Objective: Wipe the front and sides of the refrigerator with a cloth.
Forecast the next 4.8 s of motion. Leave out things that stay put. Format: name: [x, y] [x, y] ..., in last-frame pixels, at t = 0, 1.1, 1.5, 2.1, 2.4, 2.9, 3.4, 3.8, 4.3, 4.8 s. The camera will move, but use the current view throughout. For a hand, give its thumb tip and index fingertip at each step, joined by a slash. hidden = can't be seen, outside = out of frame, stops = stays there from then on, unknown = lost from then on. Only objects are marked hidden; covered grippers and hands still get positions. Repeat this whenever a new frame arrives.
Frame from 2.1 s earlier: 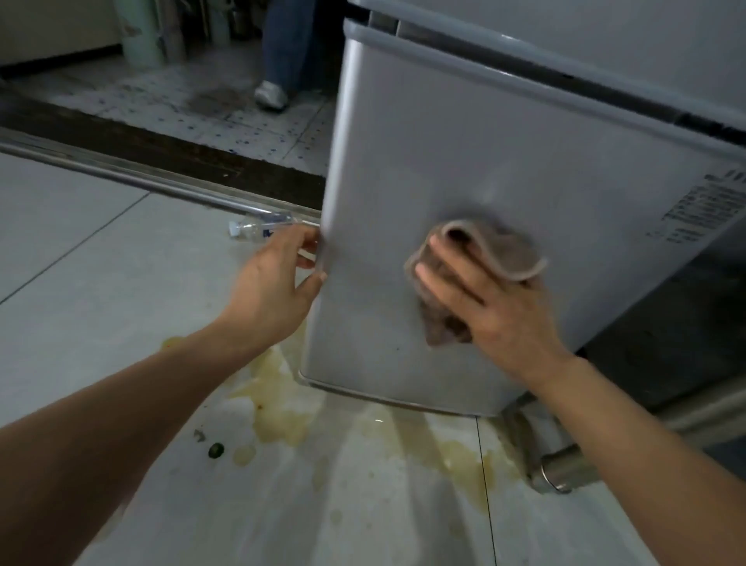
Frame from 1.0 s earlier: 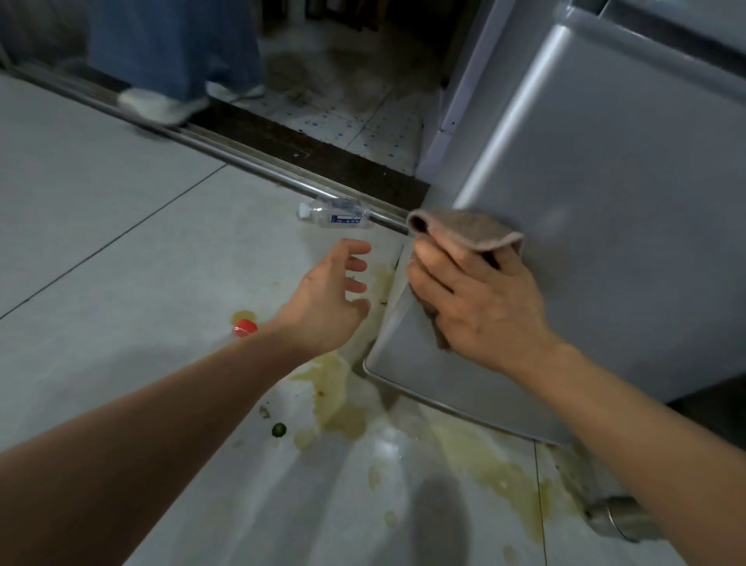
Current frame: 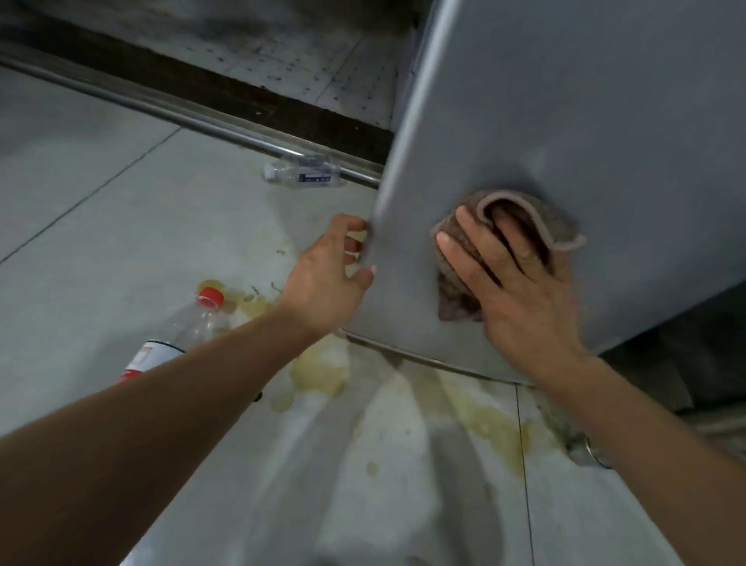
brown cleaning cloth: [495, 245] [611, 294] [579, 346] [569, 354] [547, 368] [484, 345] [506, 343] [423, 322] [414, 315] [382, 308]
left hand: [371, 263]/[366, 225] [377, 251]/[369, 239] [377, 249]/[367, 239] [377, 251]/[365, 238] [376, 251]/[365, 237] [376, 249]/[368, 239] [375, 251]/[366, 244] [362, 254]/[369, 244] [334, 289]/[360, 256] [302, 300]/[318, 279]
right hand: [490, 261]/[449, 222] [601, 303]/[589, 275] [553, 353]/[585, 327] [573, 355]/[631, 337] [562, 370]/[599, 360] [493, 345]/[516, 329] [509, 345]/[530, 338] [447, 327]/[459, 326] [407, 327]/[436, 310] [367, 309]/[349, 290]

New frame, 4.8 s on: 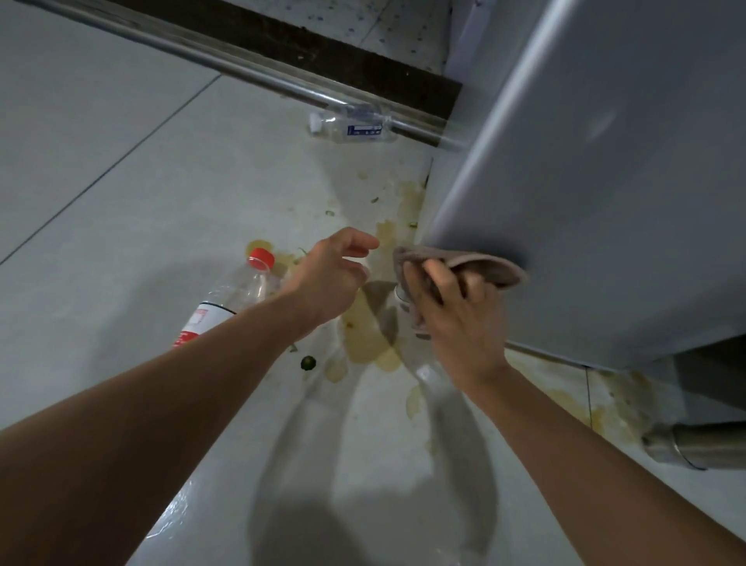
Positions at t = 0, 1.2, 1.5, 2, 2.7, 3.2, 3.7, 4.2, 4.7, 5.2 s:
brown cleaning cloth: [452, 278] [465, 311] [576, 349] [641, 387] [632, 363] outside outside outside hidden hidden
left hand: [362, 266]/[381, 242] [428, 249]/[420, 241] [425, 247]/[413, 241] [426, 247]/[416, 243] [427, 247]/[423, 244] [533, 98]/[507, 73] [599, 34]/outside unknown
right hand: [434, 279]/[416, 257] [475, 337]/[432, 310] [577, 391]/[551, 357] [667, 387]/[682, 375] [660, 359]/[686, 329] outside outside outside unknown

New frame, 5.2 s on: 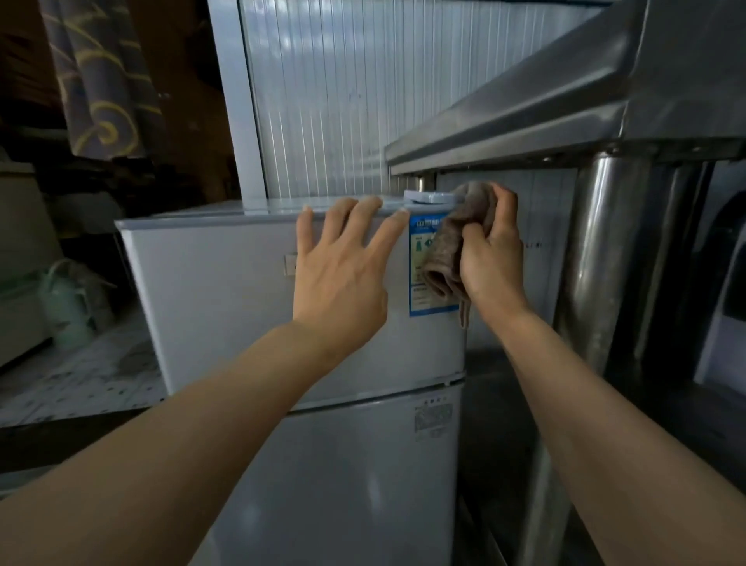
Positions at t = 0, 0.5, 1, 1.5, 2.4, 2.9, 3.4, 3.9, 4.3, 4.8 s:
brown cleaning cloth: [457, 239] [452, 385] [454, 380] [381, 354] [165, 353] [147, 263] [170, 407] [199, 485] [221, 551] outside
left hand: [371, 279]/[399, 210] [354, 333]/[394, 264] [282, 393]/[307, 328] [188, 323]/[177, 243] [109, 321]/[108, 247] [110, 270]/[148, 212] [138, 319]/[149, 254] [174, 407]/[188, 400] [198, 482]/[201, 472] [218, 549]/[216, 539]
right hand: [472, 218]/[478, 177] [455, 372]/[467, 336] [460, 381]/[478, 338] [358, 398]/[356, 342] [161, 360]/[158, 326] [141, 271]/[158, 234] [165, 411]/[181, 388] [194, 484]/[204, 472] [213, 545]/[234, 541] outside

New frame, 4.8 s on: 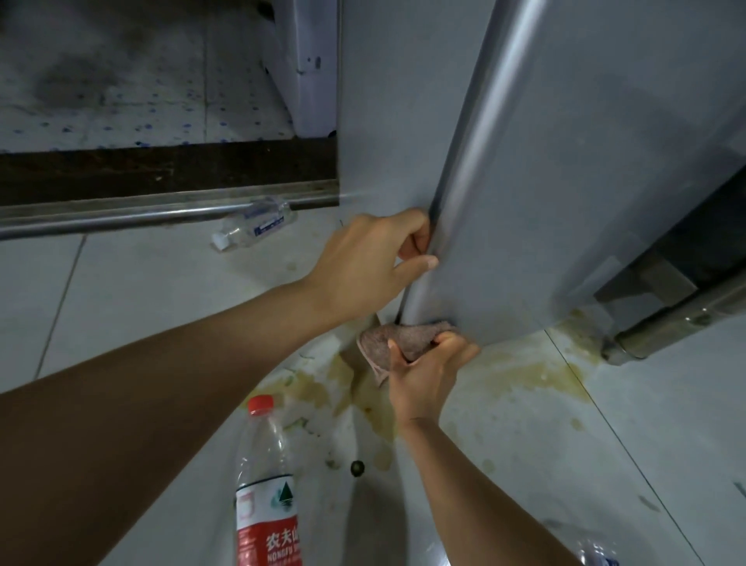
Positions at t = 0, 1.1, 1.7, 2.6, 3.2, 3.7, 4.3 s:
brown cleaning cloth: [400, 344] [470, 393] [447, 367] hidden hidden hidden hidden
left hand: [434, 258]/[419, 249] [379, 317]/[385, 290] [287, 353]/[292, 313] unknown
right hand: [391, 338]/[429, 339] [481, 390]/[475, 346] [449, 331]/[434, 300] unknown

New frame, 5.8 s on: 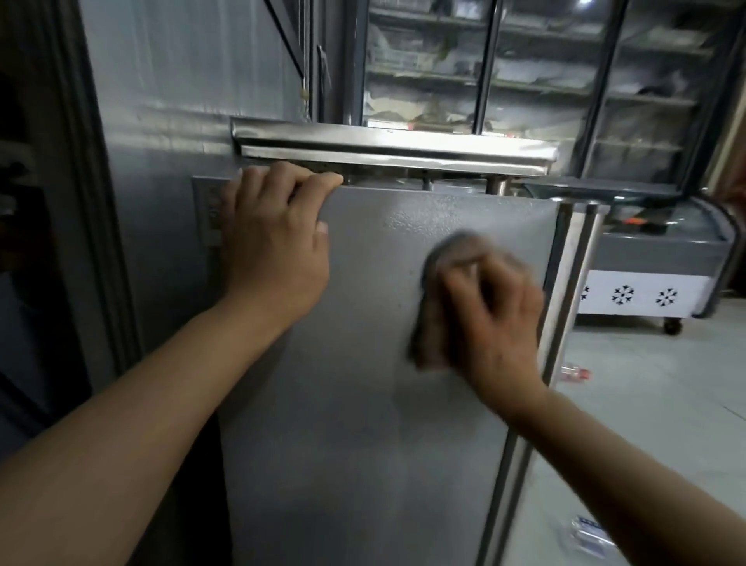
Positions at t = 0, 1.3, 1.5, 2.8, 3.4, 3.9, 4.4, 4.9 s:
brown cleaning cloth: [452, 298] [292, 272] [266, 252] [346, 370] [424, 382] [530, 307] [498, 466] [485, 378]
left hand: [315, 223]/[326, 175] [209, 255]/[211, 156] [179, 277]/[170, 180] [250, 397]/[215, 327] [332, 406]/[348, 327] [324, 417]/[340, 334] [302, 453]/[316, 374] [289, 455]/[311, 384]
right hand: [448, 311]/[448, 263] [288, 270]/[260, 223] [256, 258]/[237, 202] [349, 377]/[325, 337] [417, 401]/[413, 349] [516, 321]/[530, 263] [498, 488]/[483, 442] [472, 381]/[488, 339]

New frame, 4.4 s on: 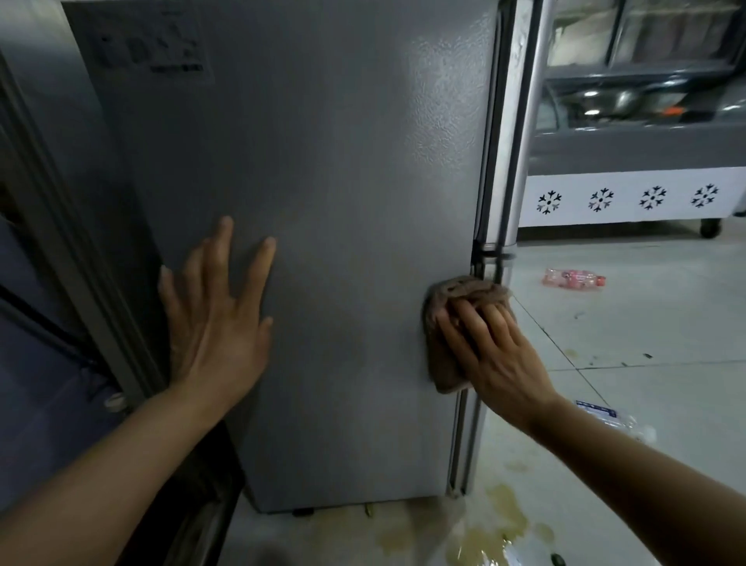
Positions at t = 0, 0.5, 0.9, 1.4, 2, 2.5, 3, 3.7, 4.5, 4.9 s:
brown cleaning cloth: [460, 327] [437, 233] [381, 336] [313, 335] [274, 320] [216, 317] [245, 355] [340, 386] [421, 334] [468, 328]
left hand: [263, 324]/[259, 240] [254, 329]/[259, 254] [255, 329]/[259, 254] [225, 337]/[210, 260] [178, 363]/[182, 289] [128, 380]/[113, 309] [132, 407]/[124, 339] [229, 387]/[219, 317] [282, 374]/[292, 311] [316, 380]/[330, 315]
right hand: [461, 348]/[444, 304] [426, 240]/[434, 187] [397, 360]/[345, 325] [316, 350]/[279, 328] [278, 334]/[240, 307] [209, 338]/[180, 311] [246, 397]/[216, 381] [359, 410]/[307, 378] [428, 357]/[393, 316] [458, 347]/[449, 306]

